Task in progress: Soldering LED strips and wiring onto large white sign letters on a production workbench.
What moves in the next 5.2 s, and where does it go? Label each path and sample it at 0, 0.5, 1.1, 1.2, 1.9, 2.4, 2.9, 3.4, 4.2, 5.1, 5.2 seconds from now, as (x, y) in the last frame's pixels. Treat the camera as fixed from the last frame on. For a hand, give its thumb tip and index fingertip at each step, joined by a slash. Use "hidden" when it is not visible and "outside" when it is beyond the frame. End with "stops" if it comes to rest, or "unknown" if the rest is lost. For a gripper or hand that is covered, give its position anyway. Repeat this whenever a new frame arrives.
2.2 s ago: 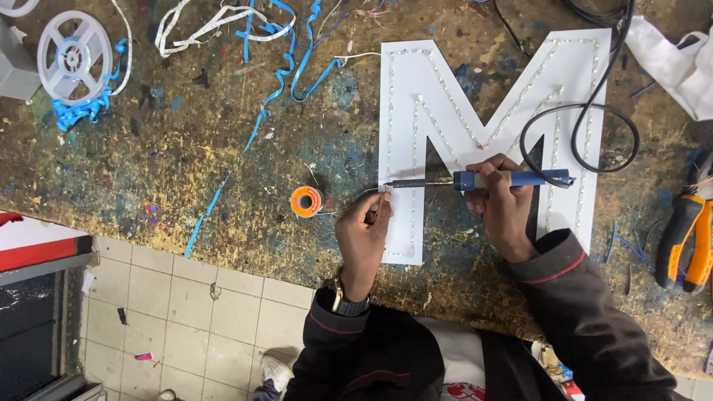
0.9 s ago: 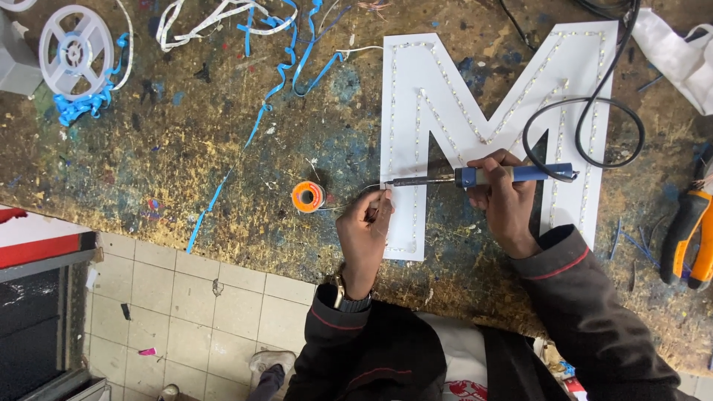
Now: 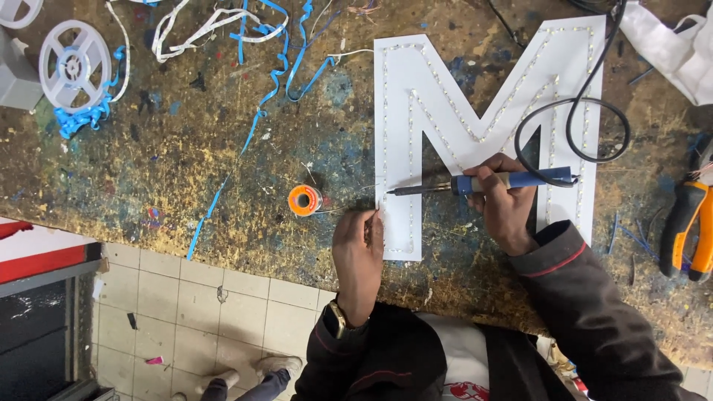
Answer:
right hand: (482, 168)/(475, 180) (478, 170)/(470, 182) (469, 171)/(459, 181) (469, 172)/(459, 183) (472, 169)/(465, 182) (469, 169)/(462, 179) (472, 167)/(464, 179) (474, 165)/(466, 177) (476, 161)/(464, 171) stops

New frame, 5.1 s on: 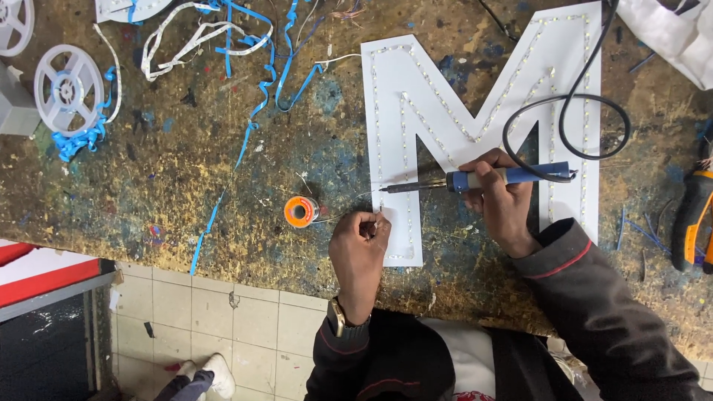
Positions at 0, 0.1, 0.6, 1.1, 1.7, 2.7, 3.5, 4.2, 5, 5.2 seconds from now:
blue soldering iron: (474, 179) (473, 179) (515, 158) (518, 148) (518, 147) (494, 154) (473, 209) (449, 211) (487, 154) (472, 148)
short thin brownish wire: (379, 211) (378, 210) (366, 189) (368, 200) stops
thin blue wire with copper ends: hidden hidden (326, 11) (326, 11) (296, 37) (299, 156) (435, 302) (418, 273) (360, 284) (367, 271)
left hand: (378, 216)/(377, 224) (378, 216)/(377, 224) (378, 221)/(376, 220) (284, 64)/(279, 53) (290, 53)/(293, 54) (321, 164)/(338, 162) (443, 268)/(462, 258) (429, 264)/(446, 257) (361, 232)/(368, 220) (369, 225)/(373, 215)
right hand: (481, 163)/(463, 171) (481, 161)/(463, 171) (537, 151)/(524, 119) (540, 142)/(516, 128) (536, 140)/(512, 134) (492, 176)/(491, 140) (452, 238)/(466, 223) (437, 237)/(439, 217) (512, 152)/(502, 159) (483, 135)/(472, 146)

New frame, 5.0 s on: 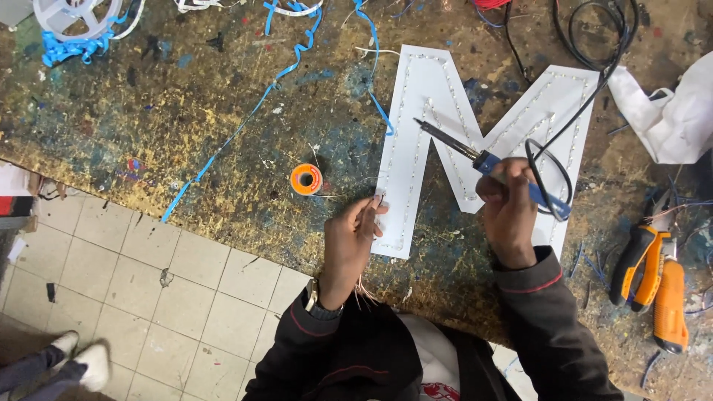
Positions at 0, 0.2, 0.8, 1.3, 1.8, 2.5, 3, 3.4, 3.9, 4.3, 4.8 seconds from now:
blue soldering iron: (494, 167) (483, 159) (472, 180) stops
thin blue wire with copper ends: (369, 251) (378, 240) (385, 235) (384, 231) (384, 233) (386, 235) stops
left hand: (371, 208)/(377, 200) (380, 203)/(383, 197) (376, 198)/(378, 190) (380, 198)/(380, 185) (378, 199)/(379, 187) (378, 201)/(378, 193) (377, 199)/(378, 193) (378, 200)/(376, 192) (381, 198)/(377, 195) stops
right hand: (517, 169)/(505, 175) (496, 150)/(483, 158) (480, 169)/(471, 180) (476, 169)/(466, 179) stops

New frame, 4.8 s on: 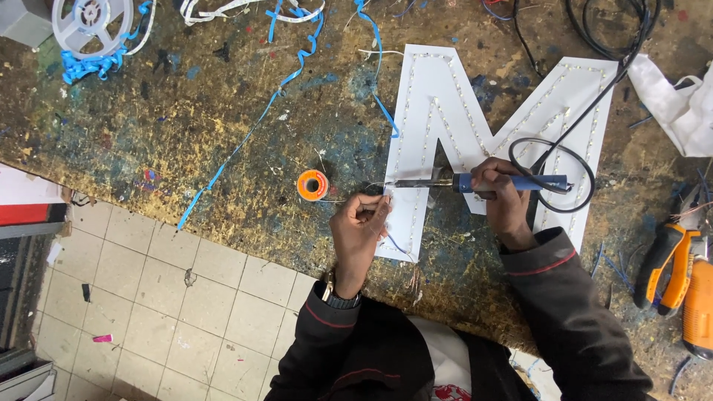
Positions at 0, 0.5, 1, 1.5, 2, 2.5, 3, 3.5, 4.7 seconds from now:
blue soldering iron: (477, 183) (478, 182) (479, 180) (489, 169) (480, 186) (476, 186) (476, 186) (476, 194) (475, 185)
thin blue wire with copper ends: (394, 243) (395, 244) (392, 240) (384, 224) (380, 223) stops
left hand: (387, 204)/(383, 201) (387, 204)/(382, 202) (386, 202)/(386, 200) (388, 221)/(387, 216) (387, 215)/(383, 213) stops
right hand: (486, 172)/(473, 181) (484, 170)/(473, 182) (488, 169)/(477, 180) (488, 173)/(489, 160) (486, 179)/(476, 183) (482, 176)/(470, 181) (480, 178)/(471, 181) (473, 185)/(469, 188) (483, 172)/(470, 179)

